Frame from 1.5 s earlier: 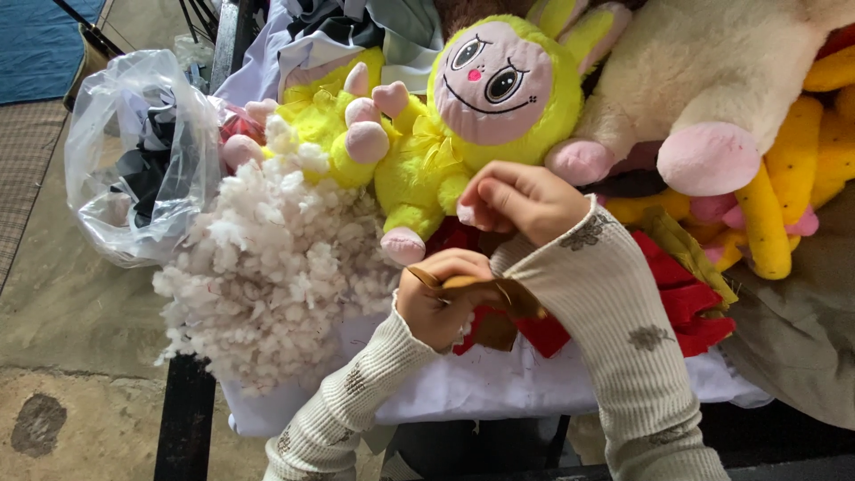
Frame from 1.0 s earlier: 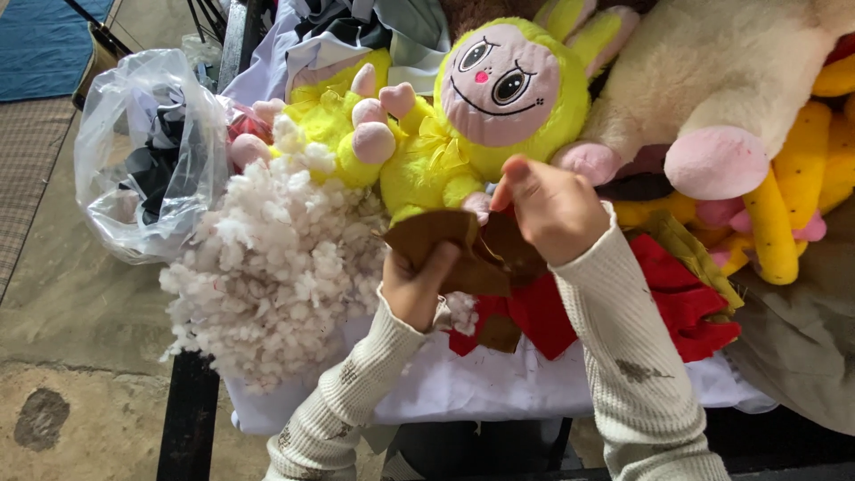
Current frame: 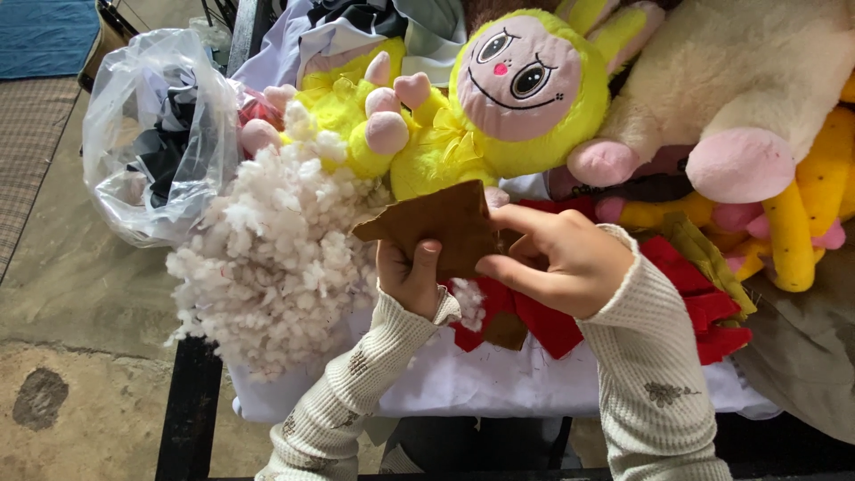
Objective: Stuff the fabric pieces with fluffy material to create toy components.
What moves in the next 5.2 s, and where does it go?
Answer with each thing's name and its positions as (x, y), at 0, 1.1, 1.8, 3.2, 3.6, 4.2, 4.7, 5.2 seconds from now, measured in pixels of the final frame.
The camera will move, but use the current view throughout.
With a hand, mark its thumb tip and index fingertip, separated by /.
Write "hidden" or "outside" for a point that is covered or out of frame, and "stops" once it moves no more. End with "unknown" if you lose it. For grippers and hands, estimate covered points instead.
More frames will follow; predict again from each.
brown fabric piece: (438, 227) (450, 210) (455, 204) (465, 327) (483, 334) (477, 219) (473, 217) (498, 236)
left hand: (434, 232)/(418, 209) (459, 238)/(454, 219) (449, 217)/(446, 196) (454, 311)/(476, 308) (466, 322)/(496, 306) (446, 232)/(467, 222) (456, 237)/(466, 219) (480, 248)/(495, 232)
right hand: (485, 260)/(464, 246) (471, 277)/(518, 296) (474, 240)/(473, 246) unknown

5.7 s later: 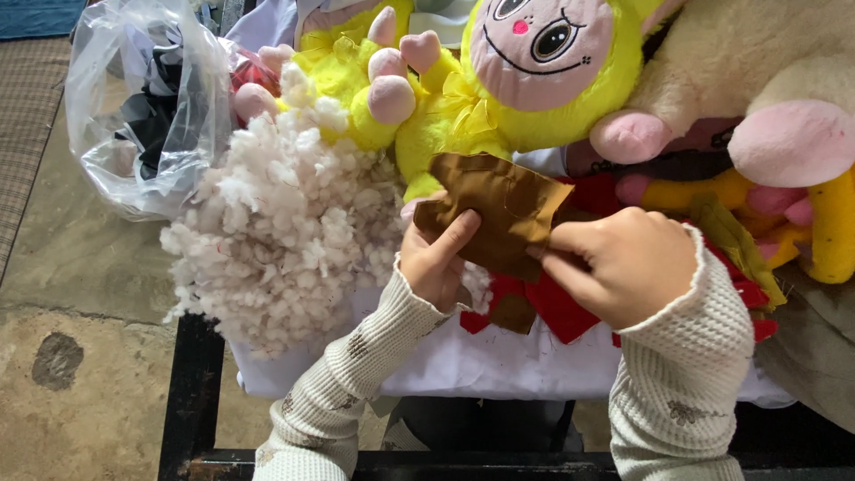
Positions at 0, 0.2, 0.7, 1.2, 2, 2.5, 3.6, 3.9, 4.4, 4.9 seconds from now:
brown fabric piece: (494, 211) (458, 196) (444, 198) (471, 209) (506, 240) (487, 239) (490, 291) stops
small tuft of white stuffing: (476, 286) (476, 286) (477, 287) (550, 249) (543, 264) (546, 227) (483, 227) (462, 211) (476, 212) (480, 211)
left hand: (472, 213)/(459, 188) (433, 199)/(417, 184) (412, 199)/(378, 162) (431, 211)/(433, 201) (543, 282)/(521, 227) (503, 245)/(461, 174) (486, 226)/(481, 189) (459, 210)/(436, 200) (479, 228)/(455, 210) (483, 227)/(457, 211)
right hand: (544, 256)/(560, 260) (546, 238)/(537, 221) (499, 310)/(493, 289) (538, 282)/(517, 236) (524, 269)/(505, 263) (573, 209)/(525, 193) (499, 207)/(525, 202) (472, 247)/(483, 207) (491, 235)/(501, 215) (522, 209)/(518, 215)

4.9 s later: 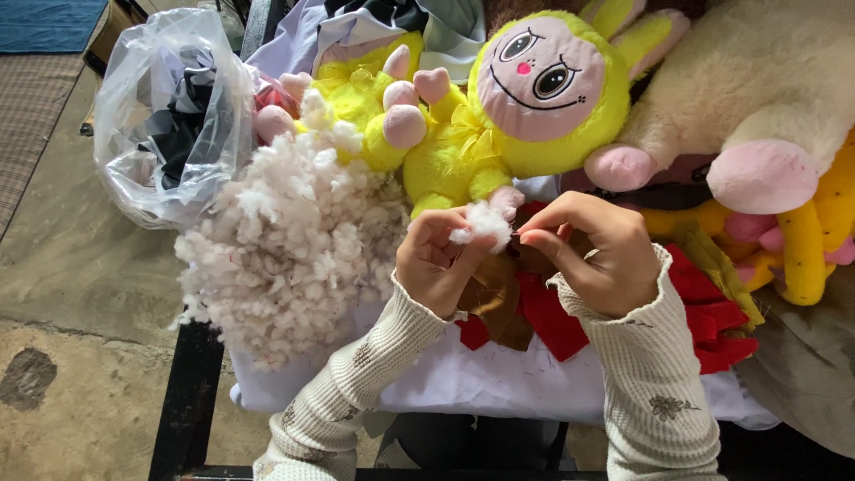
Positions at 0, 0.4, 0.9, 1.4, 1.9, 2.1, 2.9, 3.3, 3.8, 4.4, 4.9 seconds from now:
small tuft of white stuffing: (484, 226) (489, 222) (485, 223) (524, 274) (521, 277) (515, 262) (494, 245) (495, 245) (493, 245) (493, 237) (484, 232)
left hand: (485, 241)/(462, 226) (485, 241)/(461, 227) (486, 241)/(462, 226) (530, 292)/(520, 220) (527, 285)/(534, 237) (520, 272)/(522, 228) (505, 253)/(496, 226) (507, 253)/(493, 225) (506, 253)/(496, 226) (501, 248)/(491, 224) (494, 237)/(481, 213)
right hand: (523, 224)/(520, 229) (548, 212)/(547, 216) (581, 189)/(577, 188) (563, 197)/(555, 193) (546, 209)/(539, 205) (555, 241)/(549, 237) (522, 259)/(525, 253) (527, 259)/(532, 262) (514, 257)/(520, 254) (565, 248)/(580, 250) (701, 164)/(686, 145)

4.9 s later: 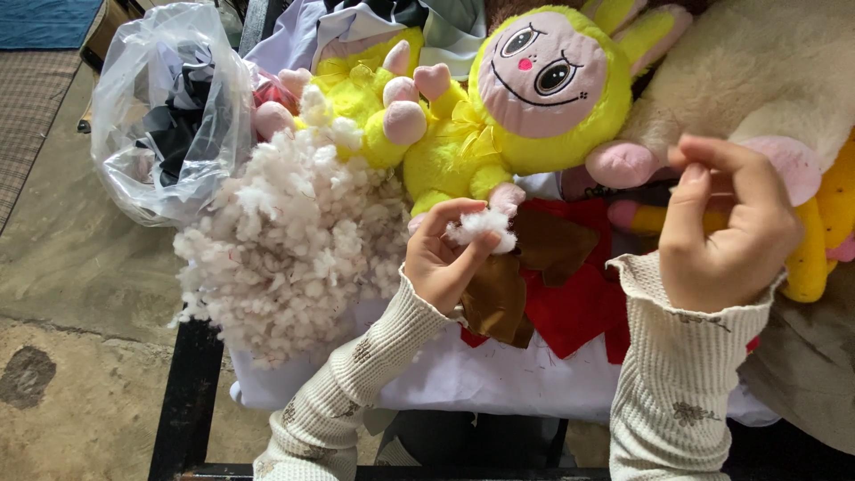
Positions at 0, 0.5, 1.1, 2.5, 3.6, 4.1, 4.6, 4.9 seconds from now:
small tuft of white stuffing: (484, 230) (484, 222) (485, 227) (511, 226) (487, 300) (437, 257) (452, 242) (465, 240)
left hand: (493, 236)/(481, 211) (481, 231)/(451, 217) (481, 231)/(479, 195) (502, 242)/(495, 222) (535, 281)/(526, 280) (433, 244)/(451, 234) (429, 263)/(446, 218) (466, 264)/(459, 231)
right hand: (703, 162)/(688, 142) (539, 243)/(549, 195) (498, 226)/(494, 213) (523, 215)/(519, 208) (487, 208)/(491, 222) (554, 232)/(561, 210) (753, 272)/(816, 291) (805, 229)/(717, 235)

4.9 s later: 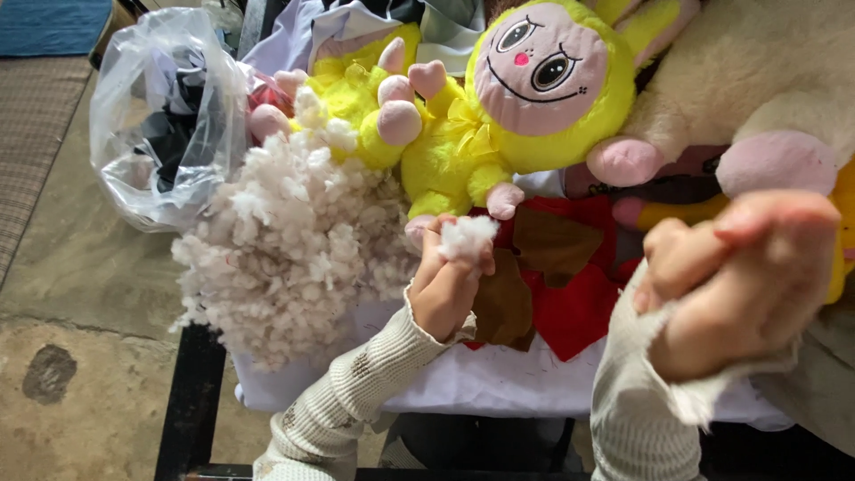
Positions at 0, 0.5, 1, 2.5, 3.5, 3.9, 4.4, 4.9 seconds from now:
small tuft of white stuffing: (466, 238) (487, 229) (497, 241) (557, 369) (504, 255) (519, 223) (506, 229) (506, 229)
left hand: (467, 261)/(459, 229) (469, 245)/(469, 243) (483, 245)/(491, 237) (542, 356)/(545, 351) (491, 246)/(492, 248) (484, 236)/(482, 236) (489, 239)/(478, 228) (487, 233)/(488, 214)
right hand: (808, 226)/(718, 232) (617, 163)/(579, 177) (508, 238)/(501, 217) unknown

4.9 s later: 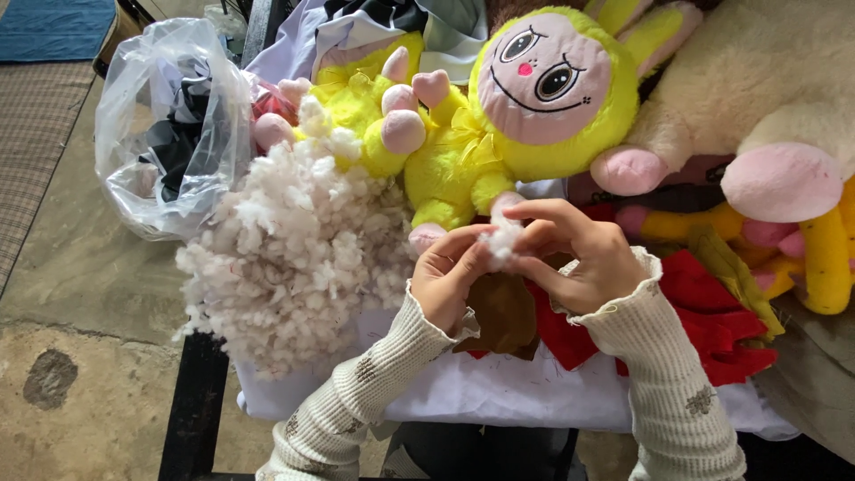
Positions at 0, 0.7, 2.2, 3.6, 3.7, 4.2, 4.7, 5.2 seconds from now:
left hand: (482, 242)/(484, 222) (504, 250)/(508, 246) (498, 250)/(495, 232) (494, 249)/(494, 234) (494, 244)/(491, 233) (483, 246)/(470, 237) (489, 247)/(482, 238) (481, 240)/(473, 219)
right hand: (512, 255)/(504, 208) (549, 220)/(545, 222) (532, 227)/(527, 215) (527, 238)/(533, 217) (505, 262)/(504, 233) (553, 194)/(580, 188) (523, 232)/(522, 229) (501, 252)/(500, 229)

